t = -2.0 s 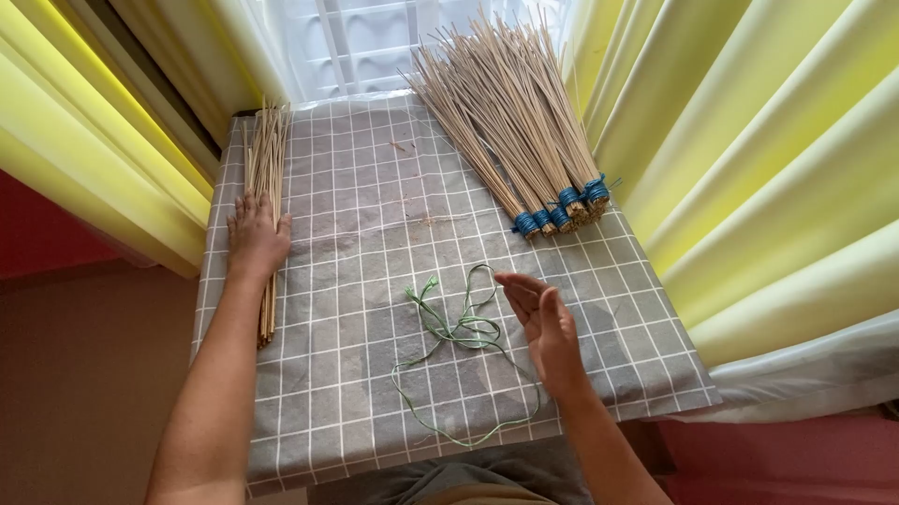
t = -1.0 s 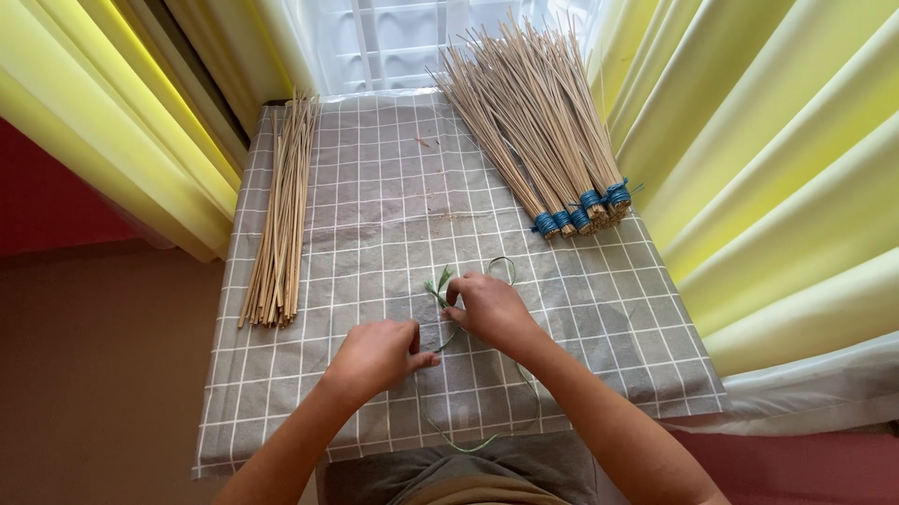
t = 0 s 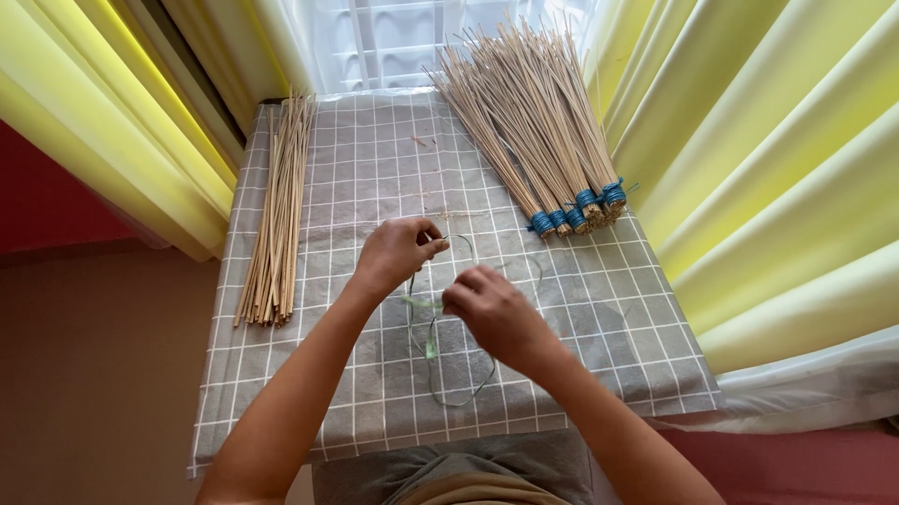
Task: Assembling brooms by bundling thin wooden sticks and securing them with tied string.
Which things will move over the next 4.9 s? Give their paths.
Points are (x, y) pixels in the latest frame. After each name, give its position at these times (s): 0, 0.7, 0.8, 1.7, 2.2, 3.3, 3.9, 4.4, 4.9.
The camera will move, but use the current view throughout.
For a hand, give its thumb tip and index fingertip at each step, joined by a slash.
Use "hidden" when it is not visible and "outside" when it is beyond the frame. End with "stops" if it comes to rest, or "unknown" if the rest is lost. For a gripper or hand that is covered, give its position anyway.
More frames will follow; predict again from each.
green string: (435, 316) (467, 307) (466, 303) (442, 313) (434, 318) (454, 307) (466, 311) (479, 301) (478, 276)
left hand: (441, 244)/(439, 243) (432, 246)/(445, 241) (432, 278)/(433, 271) (413, 288)/(425, 293) (391, 249)/(387, 245) (433, 328)/(428, 320) (437, 298)/(438, 298) (441, 296)/(457, 279) (450, 314)/(465, 296)
right hand: (446, 306)/(446, 304) (495, 308)/(483, 296) (512, 291)/(505, 279) (451, 335)/(443, 303) (490, 287)/(489, 273) (506, 300)/(503, 299) (510, 310)/(508, 295) (612, 162)/(632, 158) (593, 168)/(618, 163)

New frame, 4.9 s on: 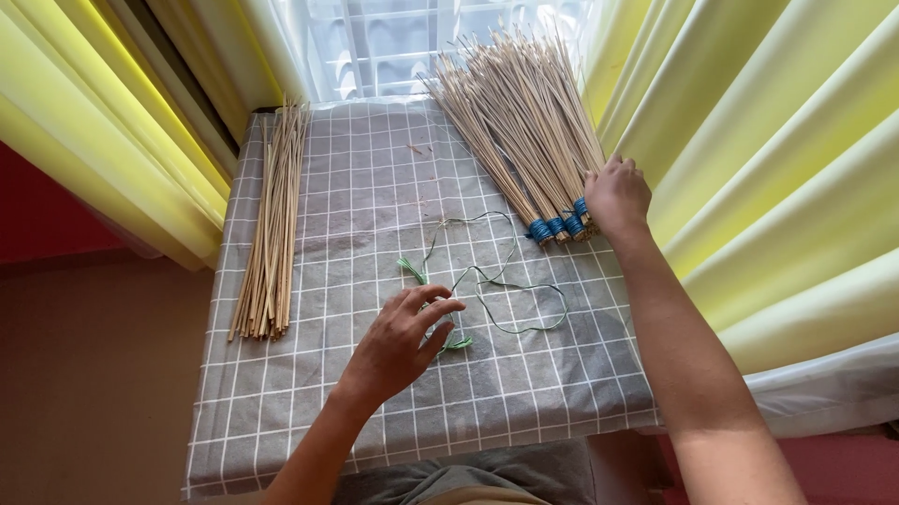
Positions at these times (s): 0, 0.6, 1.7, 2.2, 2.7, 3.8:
green string: (475, 286) (472, 293) (476, 303) (471, 323) (451, 316) (451, 316)
bundle of thin wooden sticks: (582, 129) (607, 104) (560, 133) (509, 160) (432, 190) (406, 202)
blue string: hidden hidden hidden hidden (492, 364) (443, 360)
left hand: (448, 324)/(462, 306) (448, 276)/(446, 270) (464, 299)/(462, 295) (476, 299)/(477, 295) (463, 229)/(485, 230) (426, 220)/(424, 241)
right hand: (588, 174)/(613, 169) (620, 172)/(637, 170) (581, 252)/(586, 254) (547, 282)/(543, 283) (480, 304)/(462, 307) (460, 348)/(448, 344)

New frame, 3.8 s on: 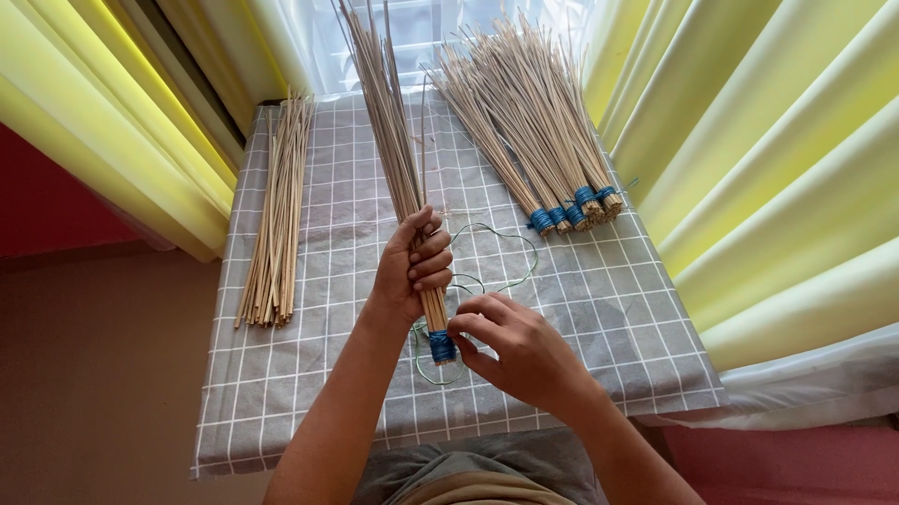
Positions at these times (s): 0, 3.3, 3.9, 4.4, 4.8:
bundle of thin wooden sticks: (405, 189) (341, 208) (345, 215) (379, 218) (400, 219)
blue string: (441, 345) hidden (518, 289) (548, 292) (548, 292)
left hand: (427, 209)/(425, 230) (385, 247)/(379, 273) (383, 249)/(385, 274) (414, 247)/(419, 276) (438, 265)/(441, 275)

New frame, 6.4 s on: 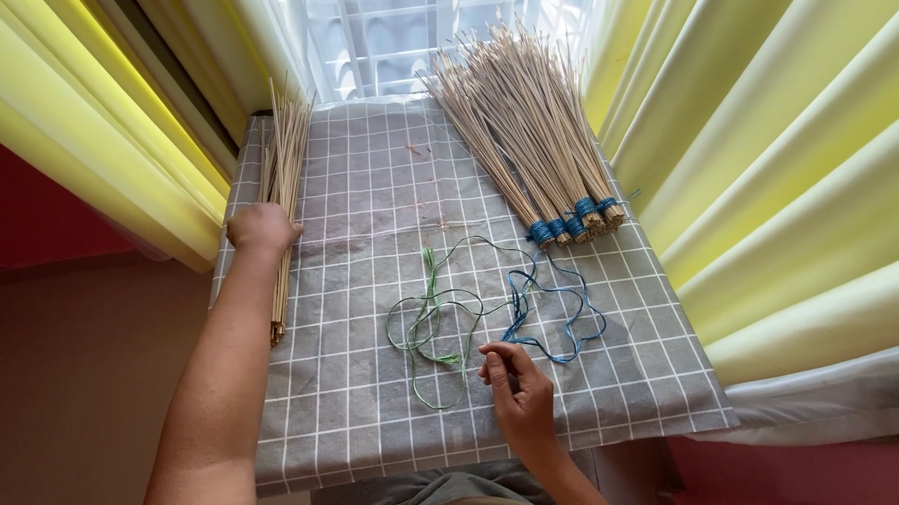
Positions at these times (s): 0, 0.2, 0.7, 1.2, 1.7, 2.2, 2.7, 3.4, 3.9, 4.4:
left hand: (305, 226)/(275, 237) (308, 227)/(267, 218) (329, 230)/(263, 205) (313, 241)/(271, 198) (317, 239)/(272, 204) (312, 237)/(270, 204) (309, 236)/(276, 195) (313, 234)/(274, 197) (424, 230)/(470, 240) (413, 270)/(428, 277)
right hand: (491, 360)/(482, 352) (492, 360)/(482, 353) (493, 361)/(483, 354) (491, 362)/(483, 355) (491, 362)/(482, 355) (493, 362)/(483, 356) (494, 361)/(484, 356) (523, 348)/(507, 350) (443, 287)/(440, 241) (514, 199)/(536, 194)

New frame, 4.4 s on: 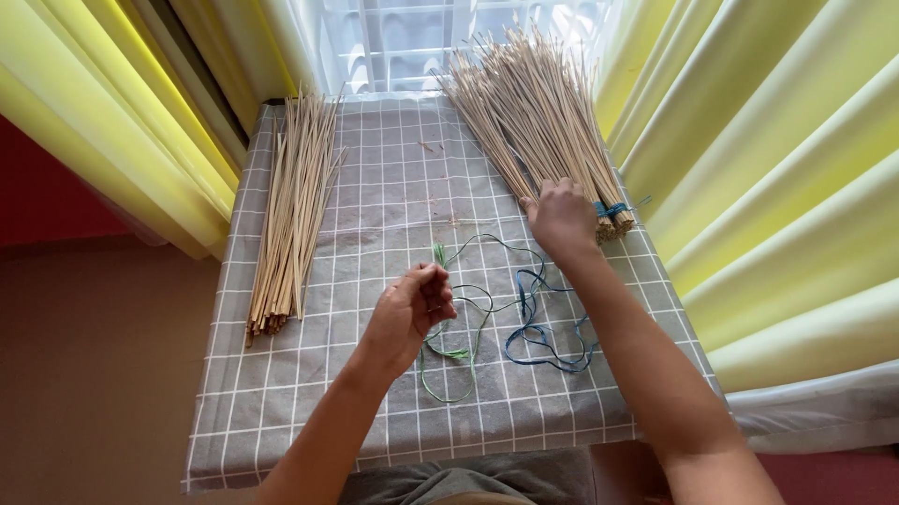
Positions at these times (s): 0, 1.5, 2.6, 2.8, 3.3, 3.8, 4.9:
bundle of thin wooden sticks: (499, 151) (443, 202) (464, 208) (406, 205) (335, 205) (339, 190) (289, 186)
blue string: hidden (516, 359) (446, 386) (450, 357) (481, 333) (483, 360) (713, 292)
left hand: (428, 269)/(443, 276) (452, 237)/(489, 239) (481, 256)/(471, 271) (441, 230)/(438, 249) (401, 235)/(411, 255) (412, 236)/(421, 244) (343, 218)/(354, 232)
right hand: (525, 203)/(547, 200) (501, 284)/(482, 299) (456, 378)/(455, 375) (471, 360)/(469, 348) (509, 307)/(470, 307) (497, 310)/(471, 308) (769, 226)/(726, 254)

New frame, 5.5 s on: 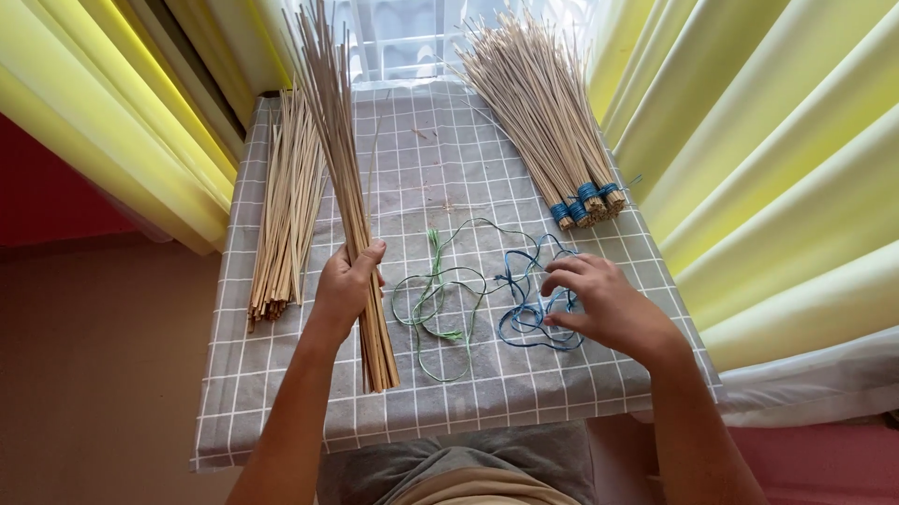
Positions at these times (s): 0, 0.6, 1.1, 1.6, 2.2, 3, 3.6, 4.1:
pile of loose wooden sticks: (289, 210) (289, 210) (289, 210) (289, 210) (296, 199) (309, 196) (314, 198) (306, 195)
bundle of thin wooden sticks: (350, 203) (412, 219) (387, 208) (297, 171) (295, 181) hidden hidden hidden
blue string: (562, 306) (576, 321) stops
left hand: (380, 241)/(375, 262) (444, 263)/(444, 276) (422, 263)/(407, 280) (319, 199)/(293, 218) (306, 204)/(279, 212) (334, 208)/(279, 193) (350, 217)/(280, 181) (345, 215)/(284, 183)
right hand: (545, 317)/(540, 291) (416, 343)/(421, 344) (400, 346)/(410, 347) (467, 338)/(458, 330) (482, 334)/(472, 332) (490, 330)/(479, 330) (390, 315)/(387, 308) (342, 277)/(351, 270)

